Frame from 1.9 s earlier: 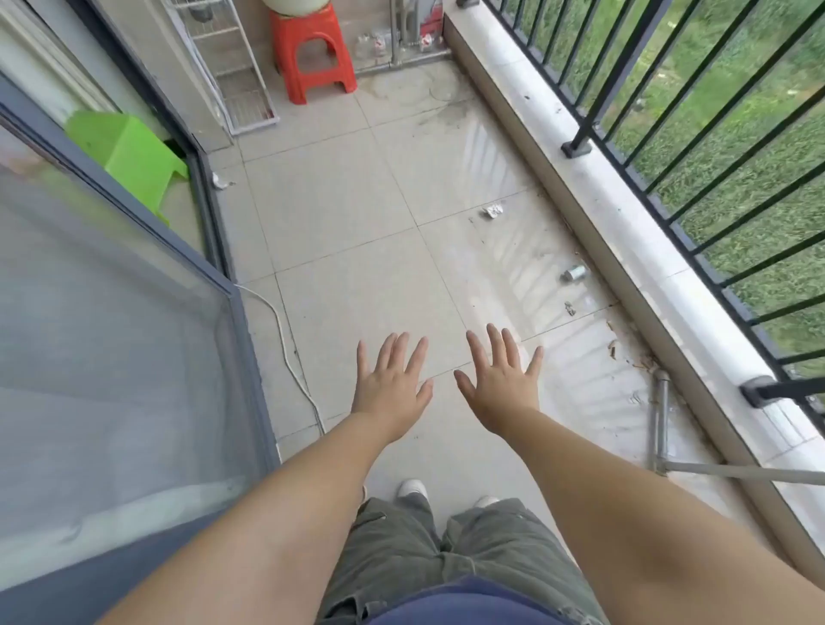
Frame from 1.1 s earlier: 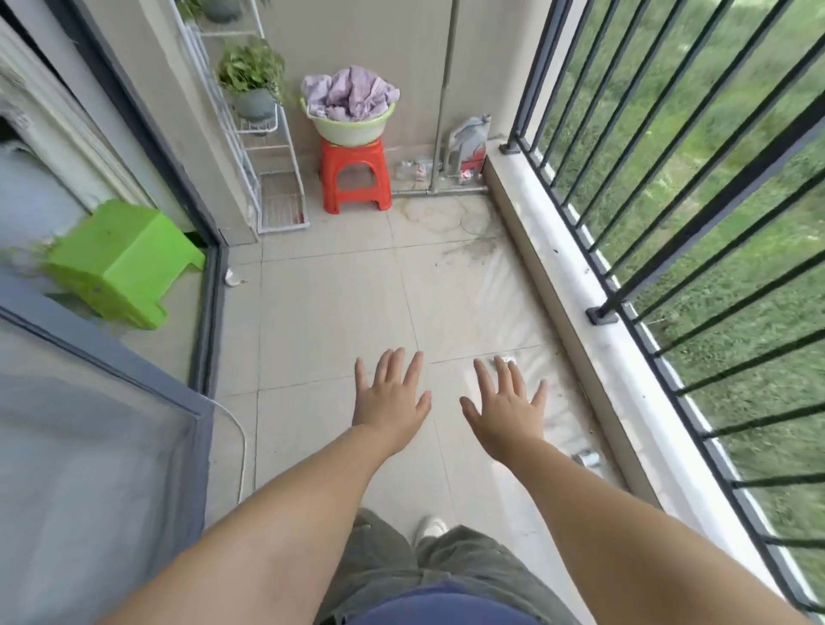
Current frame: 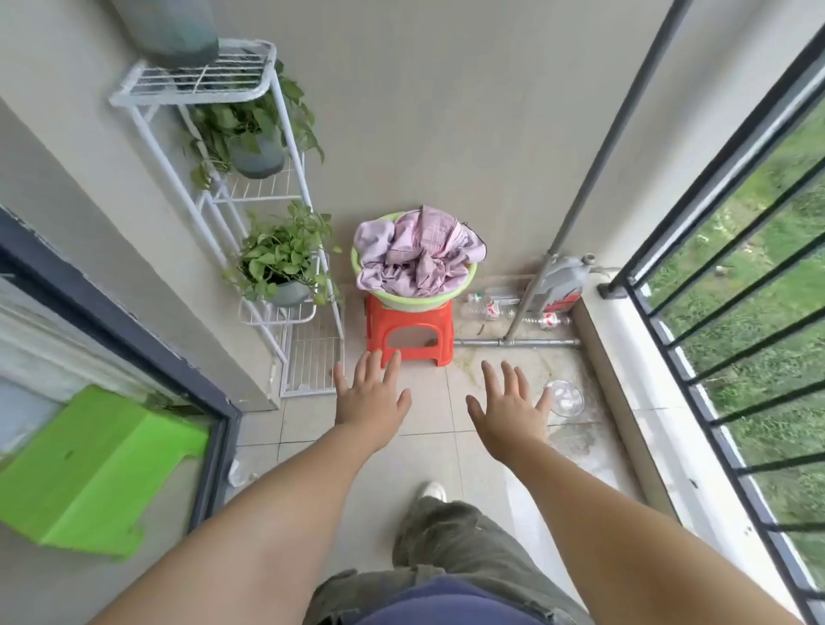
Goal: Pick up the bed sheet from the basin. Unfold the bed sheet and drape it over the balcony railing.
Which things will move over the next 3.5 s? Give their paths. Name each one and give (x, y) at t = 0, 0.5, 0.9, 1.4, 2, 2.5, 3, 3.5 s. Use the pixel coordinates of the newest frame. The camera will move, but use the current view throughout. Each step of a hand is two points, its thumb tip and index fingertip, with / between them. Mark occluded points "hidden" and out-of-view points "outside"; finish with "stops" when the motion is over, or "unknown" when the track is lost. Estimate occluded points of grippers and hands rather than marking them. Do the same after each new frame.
pink patterned bed sheet: (418, 253) (418, 253) (418, 253) (416, 249) (424, 210) (443, 113) (517, 112) (802, 318)
left hand: (404, 381)/(394, 343) (399, 254)/(391, 235) (388, 240)/(377, 226) (407, 277)/(384, 260) (388, 219)/(386, 217) (391, 136)/(393, 126) (454, 84)/(467, 67) outside
right hand: (472, 392)/(486, 357) (446, 258)/(457, 241) (423, 240)/(439, 219) (433, 266)/(432, 244) (436, 197)/(436, 199) (496, 47)/(484, 44) outside outside

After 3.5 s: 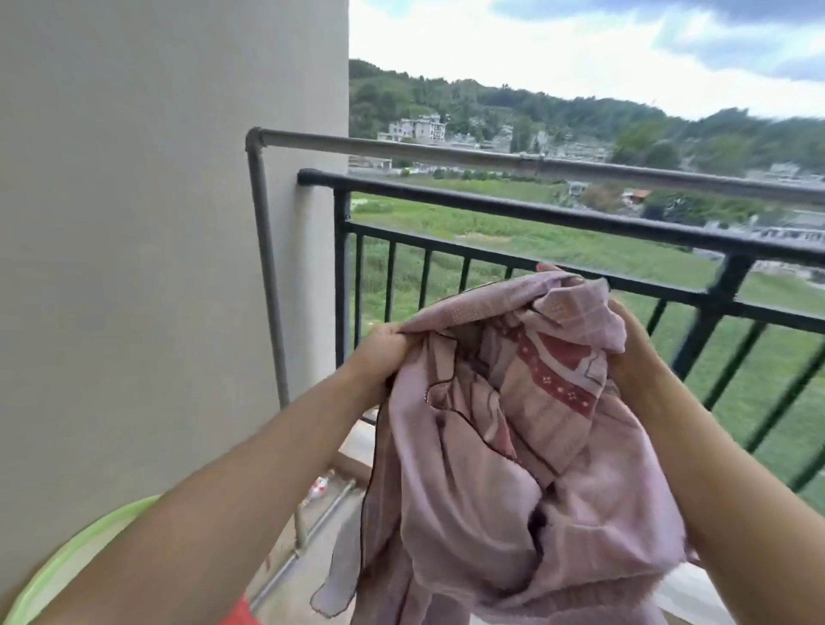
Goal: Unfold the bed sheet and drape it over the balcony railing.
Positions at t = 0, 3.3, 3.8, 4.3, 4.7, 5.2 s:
pink patterned bed sheet: (516, 451) (576, 256) (555, 296) (574, 320) (575, 323) (617, 339)
left hand: (429, 337)/(443, 342) (570, 150)/(565, 148) (481, 236)/(467, 169) (533, 249)/(478, 244) (543, 221)/(504, 235) (556, 231)/(576, 237)
right hand: (581, 295)/(541, 295) (756, 173)/(771, 182) (698, 203)/(723, 151) outside/(798, 149) (809, 237)/outside outside

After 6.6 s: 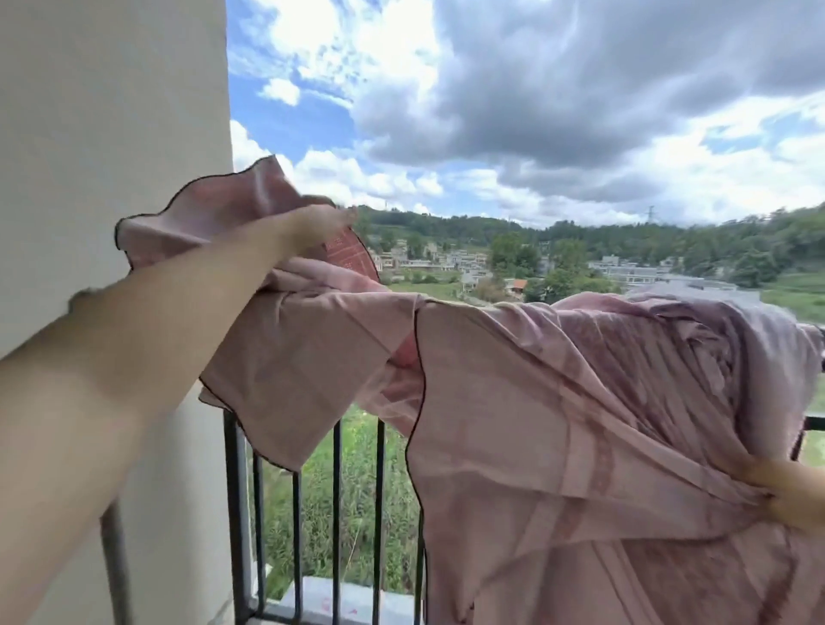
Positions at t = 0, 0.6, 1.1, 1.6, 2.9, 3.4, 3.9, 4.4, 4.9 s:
pink patterned bed sheet: (568, 468) (577, 483) (636, 479) (714, 484) (485, 411) (302, 378) (296, 413) (404, 439) (479, 459)

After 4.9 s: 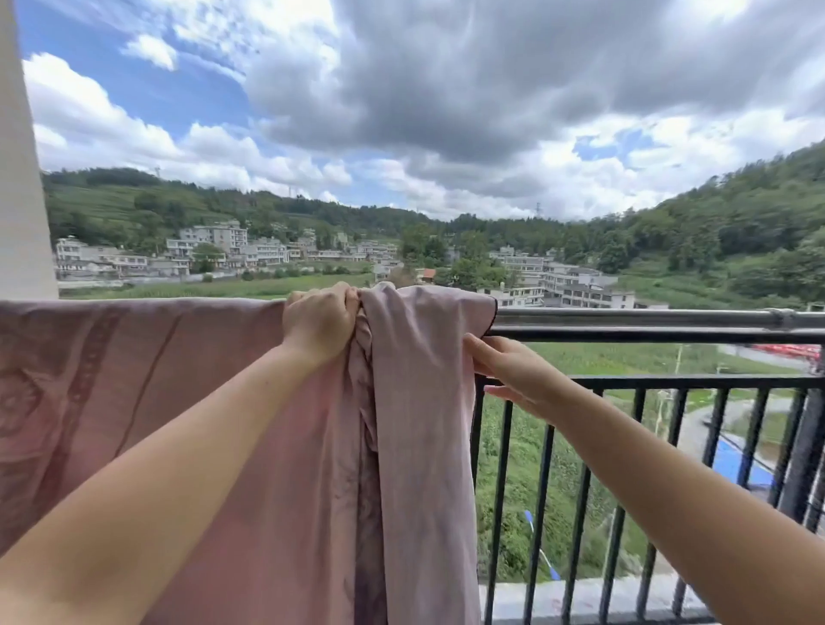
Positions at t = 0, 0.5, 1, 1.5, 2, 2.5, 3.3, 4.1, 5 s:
pink patterned bed sheet: (271, 457) (359, 438) (581, 436) (653, 450) (742, 436) outside outside outside outside
left hand: (348, 285)/(346, 295) (357, 285)/(338, 295) (744, 312)/(686, 261) (706, 234)/(697, 236) (743, 258)/(732, 252) outside outside outside outside
right hand: (456, 341)/(455, 353) (643, 221)/(625, 228) (709, 245)/(713, 256) (697, 254)/(680, 267) (750, 252)/(765, 268) outside outside outside outside

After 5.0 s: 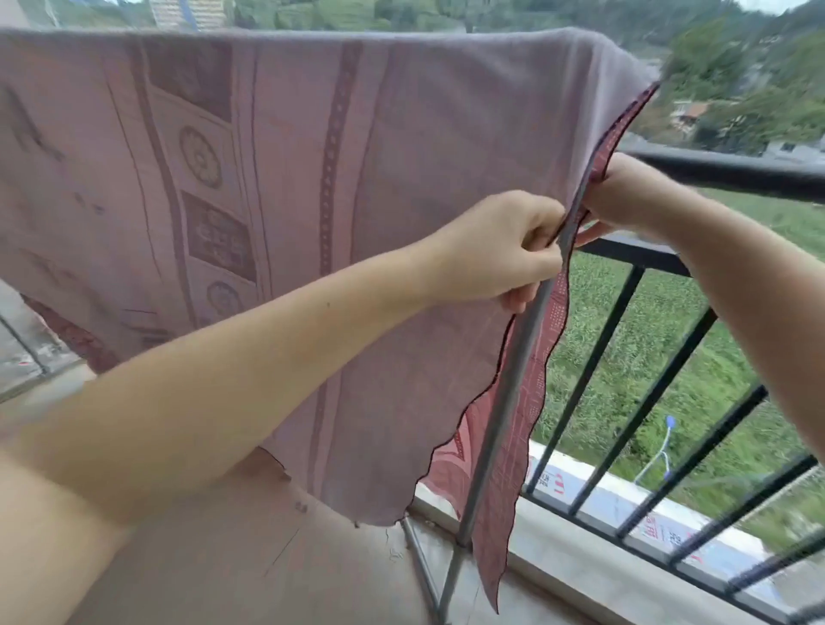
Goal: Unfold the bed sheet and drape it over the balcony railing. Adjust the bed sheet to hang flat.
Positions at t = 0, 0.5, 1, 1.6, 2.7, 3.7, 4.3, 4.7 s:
pink patterned bed sheet: (258, 245) (204, 228) (240, 256) (240, 256) (240, 256) outside outside outside
left hand: (545, 250)/(533, 256) (567, 273)/(538, 298) (357, 245)/(355, 251) outside outside outside outside outside
right hand: (562, 194)/(543, 210) (569, 215)/(583, 195) (323, 11)/outside outside outside outside outside outside

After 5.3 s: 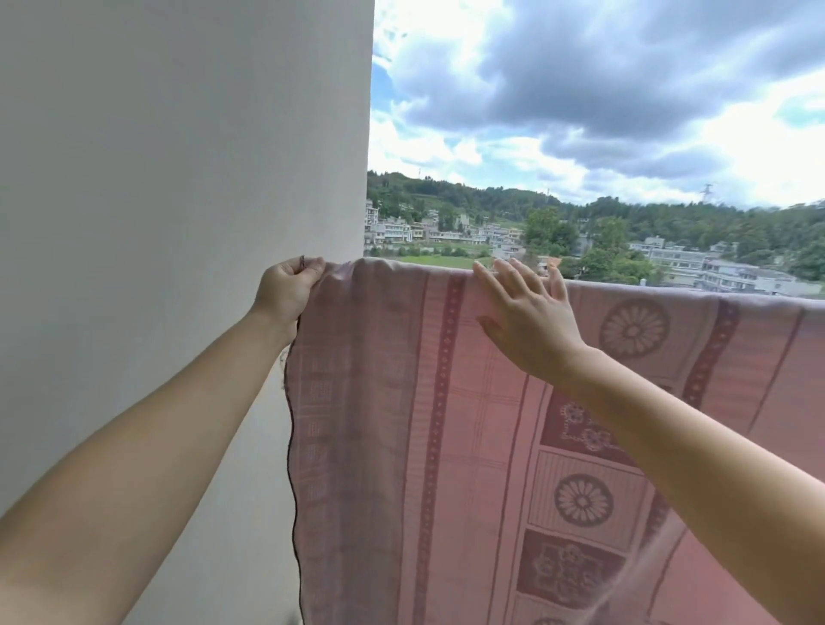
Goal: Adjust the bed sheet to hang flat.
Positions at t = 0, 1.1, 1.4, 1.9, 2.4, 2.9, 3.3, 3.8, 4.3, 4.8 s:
pink patterned bed sheet: (580, 451) (794, 486) (794, 486) (794, 486) (794, 486) (794, 486) (794, 486) outside outside outside
left hand: (323, 261)/(330, 269) (351, 244)/(332, 228) (577, 328)/(570, 273) outside outside outside outside outside outside outside
right hand: (478, 313)/(478, 256) (669, 322)/(684, 277) (717, 365)/(722, 306) outside outside outside outside outside outside outside

